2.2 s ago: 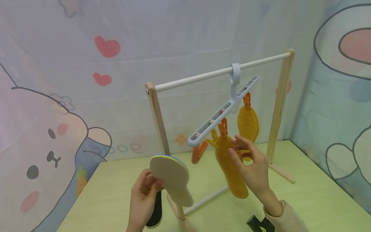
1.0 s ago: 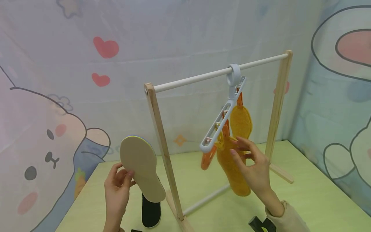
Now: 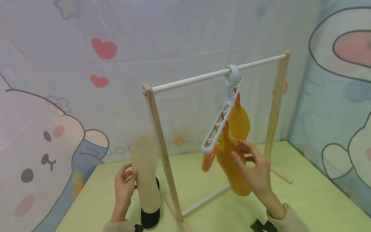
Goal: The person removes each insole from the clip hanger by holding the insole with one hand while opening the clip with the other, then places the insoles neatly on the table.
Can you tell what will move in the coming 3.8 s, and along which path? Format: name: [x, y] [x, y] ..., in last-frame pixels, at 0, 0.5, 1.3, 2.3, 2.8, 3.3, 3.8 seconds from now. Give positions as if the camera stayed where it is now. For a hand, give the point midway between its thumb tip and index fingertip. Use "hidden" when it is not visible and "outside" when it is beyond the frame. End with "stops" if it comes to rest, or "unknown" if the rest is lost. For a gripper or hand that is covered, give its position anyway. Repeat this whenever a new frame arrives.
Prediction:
beige insole: [147, 174] [149, 178] [149, 190] [149, 197] [149, 197] [150, 199] [150, 200]
left hand: [138, 164] [139, 167] [140, 176] [139, 183] stops

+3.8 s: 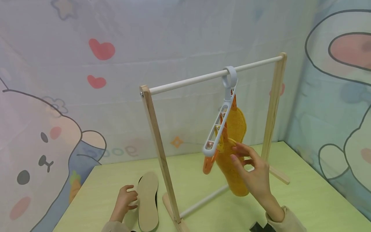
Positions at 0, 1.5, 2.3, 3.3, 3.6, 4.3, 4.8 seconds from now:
left hand: [137, 184] [144, 164] [167, 170] [197, 159] [202, 152] [211, 158] [212, 161]
right hand: [230, 150] [230, 151] [230, 150] [220, 141] [219, 137] [215, 128] [213, 125]

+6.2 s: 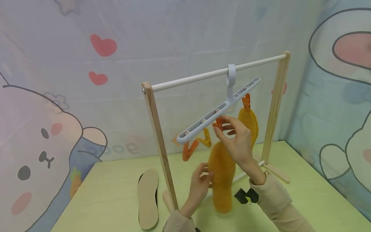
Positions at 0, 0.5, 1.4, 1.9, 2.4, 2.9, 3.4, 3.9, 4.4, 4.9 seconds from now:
yellow fleece insole: [221, 177] [221, 178] [215, 180] [212, 183] [207, 184] [195, 179] [177, 177] [152, 172] [145, 170] [147, 177]
left hand: [211, 166] [211, 168] [205, 171] [201, 174] [195, 174] [185, 173] [167, 171] [144, 167] [137, 165] [140, 166]
right hand: [213, 123] [213, 123] [214, 126] [217, 130] [218, 132] [219, 132] [220, 133] [221, 135] [224, 137] [227, 139]

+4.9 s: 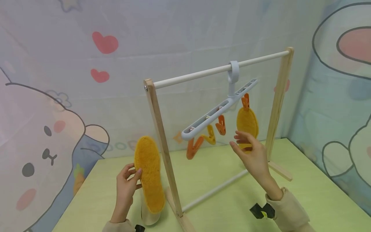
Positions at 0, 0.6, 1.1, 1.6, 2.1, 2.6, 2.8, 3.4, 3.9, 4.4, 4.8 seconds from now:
yellow fleece insole: [150, 174] [150, 186] [151, 194] [150, 196] stops
left hand: [142, 164] [143, 172] [143, 178] [143, 185] [144, 185] [146, 181] [143, 177] [139, 162] [141, 160] [164, 164] [179, 166]
right hand: [229, 137] [231, 139] [232, 139] [233, 140] [235, 140] [240, 139] [241, 138] [244, 137] [244, 138] [244, 138] [245, 135]

